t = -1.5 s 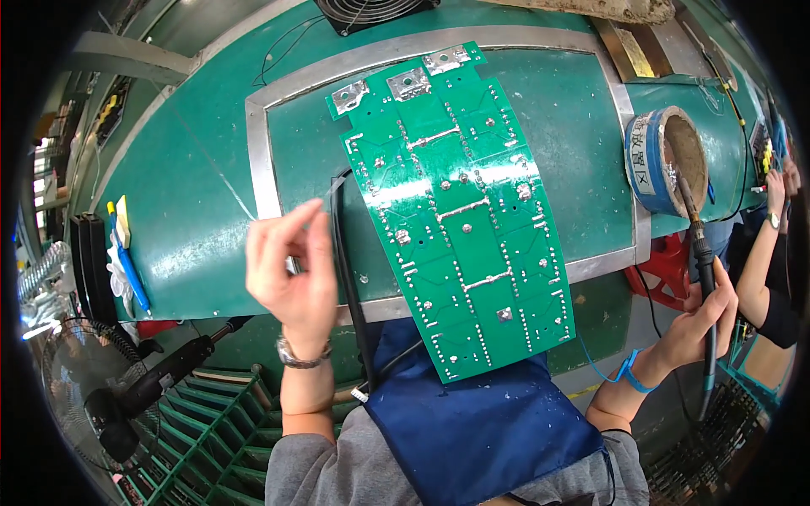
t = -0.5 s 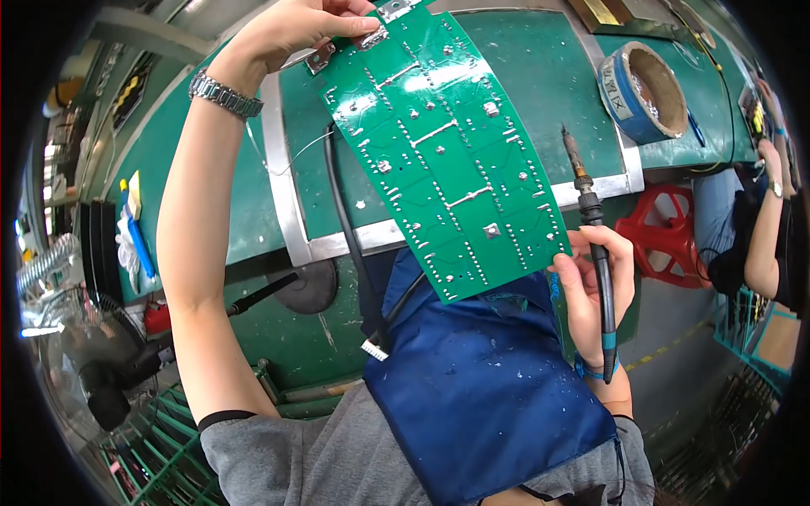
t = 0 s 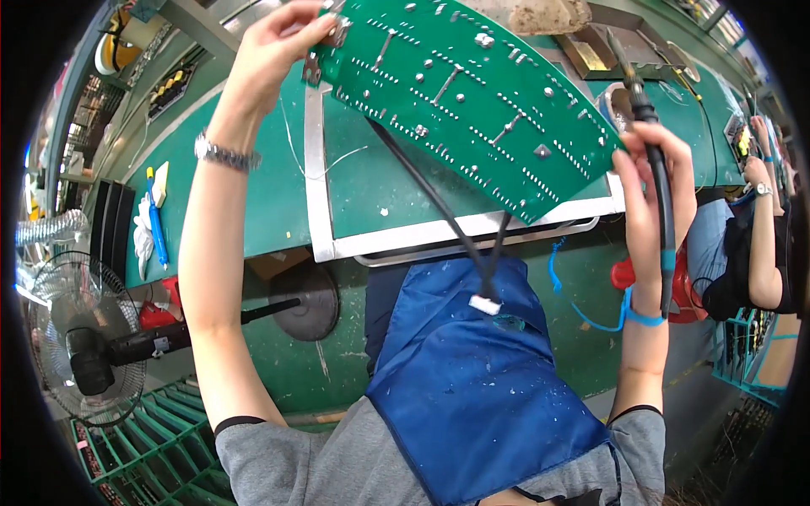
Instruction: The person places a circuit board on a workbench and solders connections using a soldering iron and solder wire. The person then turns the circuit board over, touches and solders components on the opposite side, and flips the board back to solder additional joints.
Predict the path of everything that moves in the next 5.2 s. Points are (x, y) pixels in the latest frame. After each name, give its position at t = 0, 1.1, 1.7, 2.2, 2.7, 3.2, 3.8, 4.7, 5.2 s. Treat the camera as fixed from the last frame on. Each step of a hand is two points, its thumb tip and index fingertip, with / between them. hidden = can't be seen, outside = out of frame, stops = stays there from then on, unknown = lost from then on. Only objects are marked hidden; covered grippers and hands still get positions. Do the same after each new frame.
green circuit board with thick black cable: (462, 101) (456, 202) (457, 204) (456, 203) (453, 197) (450, 196) (451, 196) (449, 206) (443, 187)
soldering iron: (651, 145) (631, 180) (636, 180) (646, 177) (647, 176) (651, 173) (649, 174) (651, 183) (653, 173)
left hand: (331, 26)/(333, 21) (313, 223)/(307, 210) (323, 223)/(313, 209) (328, 225)/(320, 205) (344, 185)/(353, 178) (355, 169)/(367, 181) (368, 165)/(378, 182) (339, 160)/(369, 168) (322, 268)/(356, 167)
right hand: (619, 154)/(639, 126) (582, 216)/(622, 185) (586, 222)/(630, 188) (603, 220)/(641, 190) (608, 217)/(645, 187) (614, 213)/(648, 184) (616, 213)/(647, 183) (619, 220)/(650, 190) (618, 202)/(652, 175)

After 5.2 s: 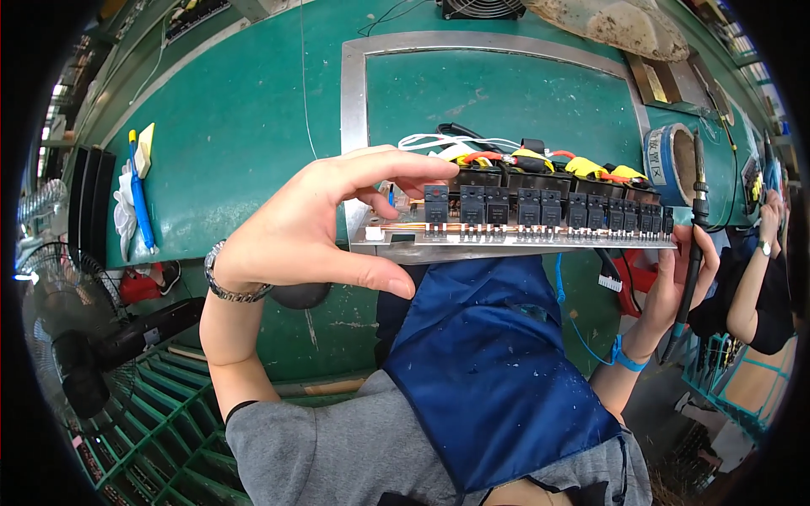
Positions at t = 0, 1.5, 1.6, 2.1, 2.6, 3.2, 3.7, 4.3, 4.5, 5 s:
green circuit board with thick black cable: (525, 206) (532, 222) (533, 220) (535, 213) (537, 212) (535, 217) (535, 226) (532, 241) (529, 244) (539, 211)
soldering iron: (699, 228) (695, 226) (695, 222) (697, 216) (696, 215) (694, 218) (690, 224) (676, 241) (673, 242) (688, 214)
left hand: (409, 308)/(446, 175) (423, 281)/(480, 202) (422, 275)/(479, 198) (410, 260)/(481, 187) (413, 259)/(477, 190) (430, 279)/(486, 188) (405, 269)/(477, 201) (417, 283)/(468, 219) (418, 285)/(471, 226) (413, 255)/(468, 179)
right hand: (663, 243)/(697, 228) (661, 244)/(692, 225) (662, 241)/(692, 221) (664, 232)/(694, 214) (664, 233)/(693, 214) (661, 238)/(691, 218) (658, 244)/(687, 225) (643, 256)/(670, 242) (639, 257)/(668, 242) (655, 227)/(684, 209)

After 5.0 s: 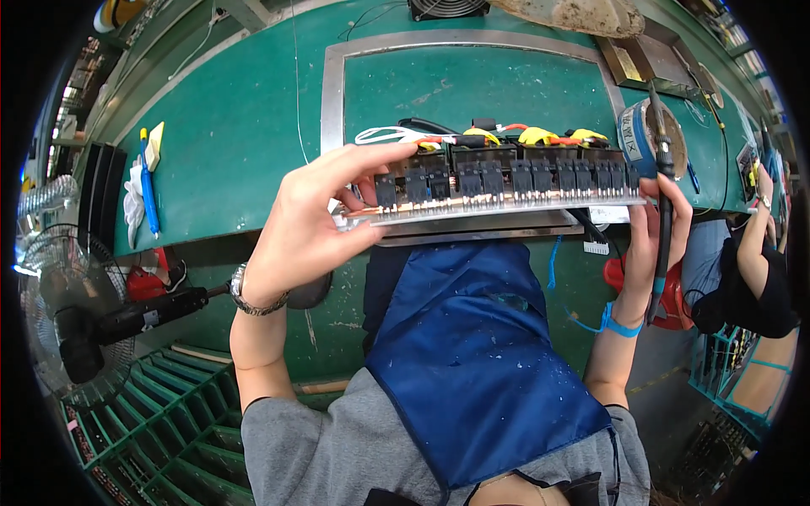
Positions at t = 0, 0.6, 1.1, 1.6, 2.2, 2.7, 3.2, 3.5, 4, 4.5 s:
green circuit board with thick black cable: (494, 181) (493, 170) (496, 175) (494, 179) (498, 182) (491, 176) (495, 183) (498, 191) (493, 187) (504, 161)
soldering iron: (666, 183) (660, 167) (656, 169) (662, 167) (666, 170) (665, 170) (665, 169) (665, 170) (656, 177) (655, 185)
left hand: (372, 221)/(412, 147) (386, 219)/(418, 151) (382, 225)/(418, 158) (386, 219)/(430, 157) (383, 223)/(430, 162) (379, 224)/(429, 163) (383, 227)/(412, 168) (367, 234)/(349, 159) (361, 212)/(361, 197) (331, 179)/(335, 163)
right hand: (632, 201)/(661, 178) (631, 179)/(655, 157) (629, 182)/(654, 160) (635, 185)/(659, 162) (640, 189)/(663, 166) unknown

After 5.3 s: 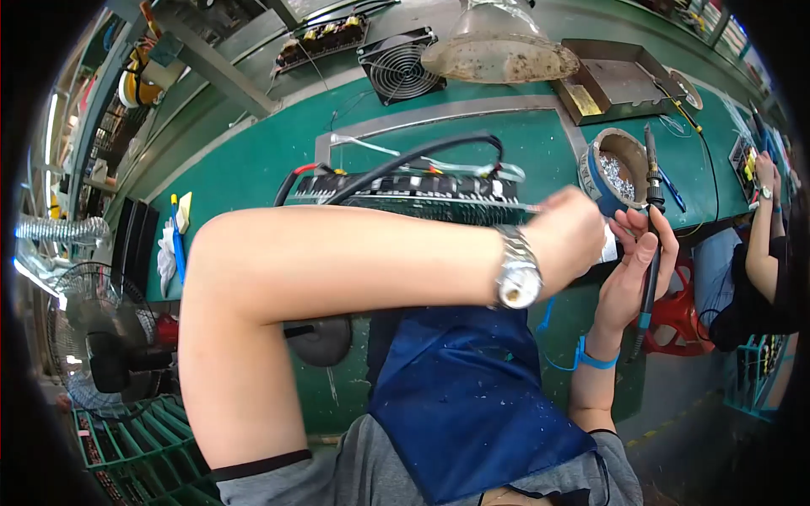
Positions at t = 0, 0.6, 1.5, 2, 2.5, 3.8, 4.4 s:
green circuit board with thick black cable: (411, 192) (412, 196) (421, 233) (420, 233) (419, 246) (427, 272) (420, 241)
soldering iron: (656, 215) (595, 231) (591, 240) (589, 241) (584, 234) (593, 244) (584, 228)
circuit board with yellow transformers: (321, 40) (321, 40) (321, 40) (321, 40) (321, 40) (368, 32) (284, 117)
left hand: (543, 245)/(541, 240) (541, 252)/(551, 219) (308, 182)/(313, 177) (312, 175)/(320, 173) (281, 171)/(308, 163) (348, 40)/(339, 27) (261, 128)/(244, 117)
right hand: (652, 237)/(652, 208) (589, 259)/(592, 219) (572, 285)/(590, 243) (568, 292)/(588, 247) (565, 293)/(586, 249) (577, 286)/(591, 260) (565, 280)/(578, 249)

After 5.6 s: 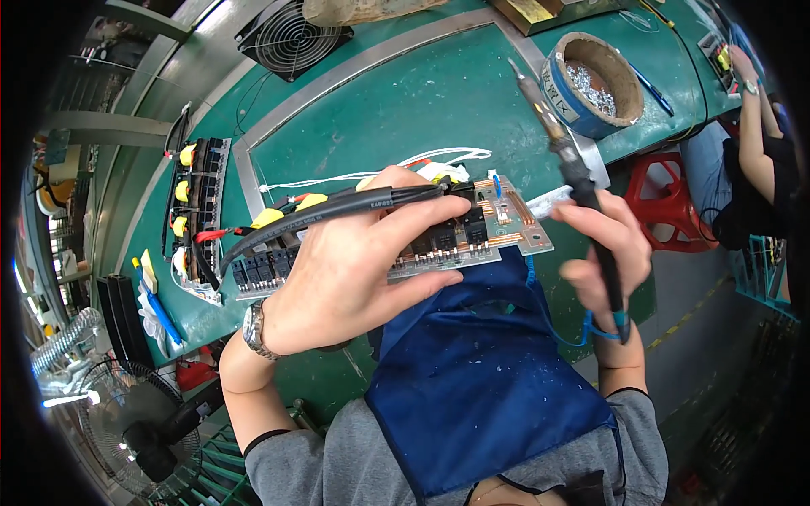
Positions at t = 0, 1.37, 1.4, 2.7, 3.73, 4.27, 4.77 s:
green circuit board with thick black cable: (386, 240) (399, 233) (399, 232) (403, 233) stops
soldering iron: (580, 183) (582, 326) (582, 325) (590, 327) stops
right hand: (561, 266)/(572, 207) (587, 350)/(585, 350) (587, 349)/(584, 349) (592, 347)/(593, 349) stops

